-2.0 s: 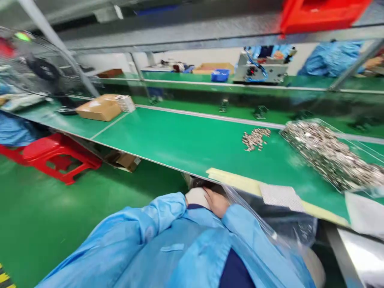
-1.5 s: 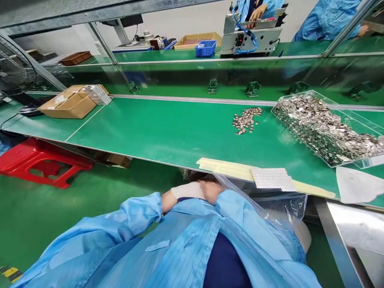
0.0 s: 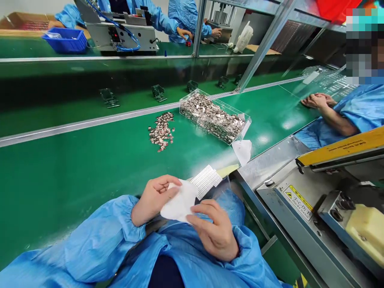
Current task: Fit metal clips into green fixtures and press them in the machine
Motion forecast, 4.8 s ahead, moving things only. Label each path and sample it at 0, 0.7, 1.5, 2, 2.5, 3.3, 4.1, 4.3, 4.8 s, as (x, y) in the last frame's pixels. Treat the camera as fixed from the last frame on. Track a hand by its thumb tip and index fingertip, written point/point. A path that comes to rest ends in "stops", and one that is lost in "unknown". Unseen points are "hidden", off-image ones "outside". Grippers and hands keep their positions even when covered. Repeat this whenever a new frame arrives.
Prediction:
white tissue: (180, 202) (187, 206) (187, 201) (179, 217) (179, 228) (179, 232) (181, 232) stops
left hand: (178, 186)/(181, 186) (184, 201)/(183, 184) (176, 196)/(183, 196) (174, 204)/(173, 216) (192, 208)/(189, 216) unknown
right hand: (199, 220)/(188, 217) (206, 199)/(200, 195) (195, 226)/(187, 223) (197, 201)/(196, 200) (194, 202)/(190, 204) (184, 202)/(188, 209) (197, 204)/(202, 216) (195, 205)/(198, 217) (188, 208)/(192, 215)

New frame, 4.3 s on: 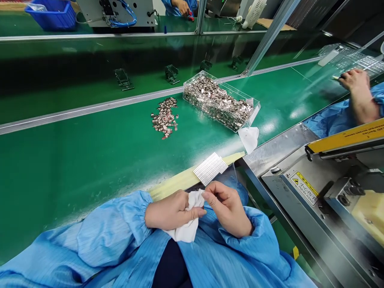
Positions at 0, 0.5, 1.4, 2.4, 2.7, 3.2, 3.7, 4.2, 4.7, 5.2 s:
white tissue: (188, 218) (189, 217) (188, 250) (193, 221) (195, 206) (213, 198) (212, 195) (212, 199) (213, 202) (212, 204)
left hand: (206, 209)/(189, 216) (207, 210)/(194, 217) (205, 241)/(192, 245) (200, 206)/(205, 193) (211, 208)/(212, 204) (218, 201)/(205, 201) (216, 194)/(207, 194) (208, 190)/(207, 196) (211, 199)/(204, 204) (220, 208)/(213, 213)
right hand: (203, 190)/(206, 202) (197, 193)/(201, 200) (205, 238)/(212, 243) (217, 205)/(209, 206) (232, 197)/(214, 189) (232, 195)/(216, 194) (228, 196)/(226, 196) (232, 201)/(228, 201) (233, 204)/(232, 210) (228, 211)/(229, 195)

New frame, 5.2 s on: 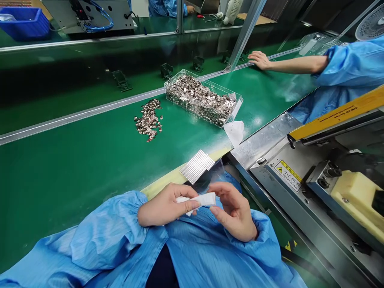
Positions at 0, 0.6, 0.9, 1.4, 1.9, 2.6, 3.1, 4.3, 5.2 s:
white tissue: (196, 201) (196, 203) (194, 202) (197, 199) (198, 200) (200, 225) (195, 221) (187, 194) (189, 192)
left hand: (203, 205)/(198, 210) (201, 206)/(202, 201) (200, 196)/(200, 197) (204, 206)/(199, 212) (195, 202)/(195, 209) (197, 221)/(190, 226) (190, 214)/(193, 223) (199, 193)/(196, 190) (199, 191)/(191, 195)
right hand: (210, 206)/(209, 190) (204, 194)/(202, 197) (200, 196)/(199, 196) (201, 192)/(198, 195) (195, 211)/(193, 189) (197, 226)/(206, 240) (216, 206)/(216, 223) (204, 193)/(199, 190) (201, 190)/(198, 193)

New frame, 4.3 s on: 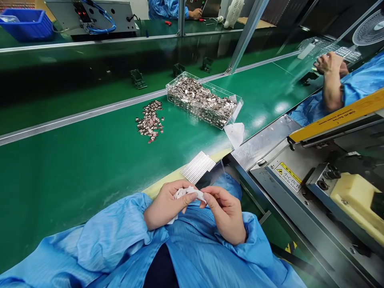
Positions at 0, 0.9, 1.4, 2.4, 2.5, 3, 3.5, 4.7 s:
white tissue: (188, 195) (190, 194) (189, 195) (189, 197) (189, 196) (188, 196) (190, 205) (188, 202)
left hand: (201, 195)/(197, 191) (201, 192)/(192, 196) (198, 195)/(194, 201) (198, 198)/(196, 202) (197, 197)/(196, 202) (195, 196)/(196, 191) (188, 202)/(200, 198) (195, 201)/(199, 192)
right hand: (205, 194)/(201, 191) (203, 192)/(200, 194) (202, 198)/(199, 197) (201, 198)/(199, 194) (200, 198)/(199, 199) (200, 195)/(200, 196) (198, 194)/(196, 195) (202, 195)/(201, 190)

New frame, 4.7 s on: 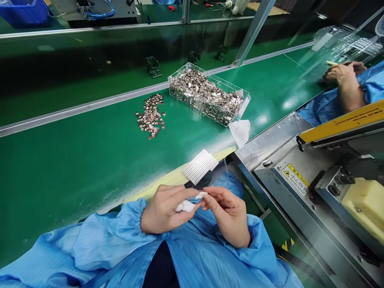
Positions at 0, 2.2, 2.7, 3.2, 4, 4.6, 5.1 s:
white tissue: (188, 204) (179, 202) (179, 201) (172, 209) (177, 195) (172, 199) (174, 195)
left hand: (196, 203)/(201, 194) (195, 200)/(194, 202) (194, 197)/(192, 203) (185, 180)/(192, 185) (198, 190)/(193, 189) (195, 185)/(193, 191) (194, 185)/(192, 189)

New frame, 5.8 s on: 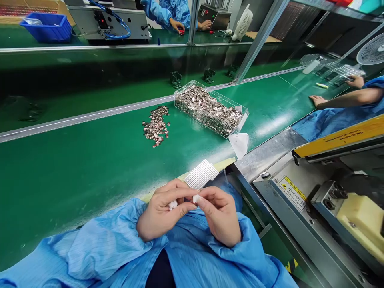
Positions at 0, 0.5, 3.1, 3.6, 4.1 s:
left hand: (195, 205)/(201, 194) (190, 199)/(197, 198) (192, 198)/(193, 202) stops
right hand: (198, 199)/(195, 198) (192, 203)/(193, 200) (225, 214)/(205, 258) unknown

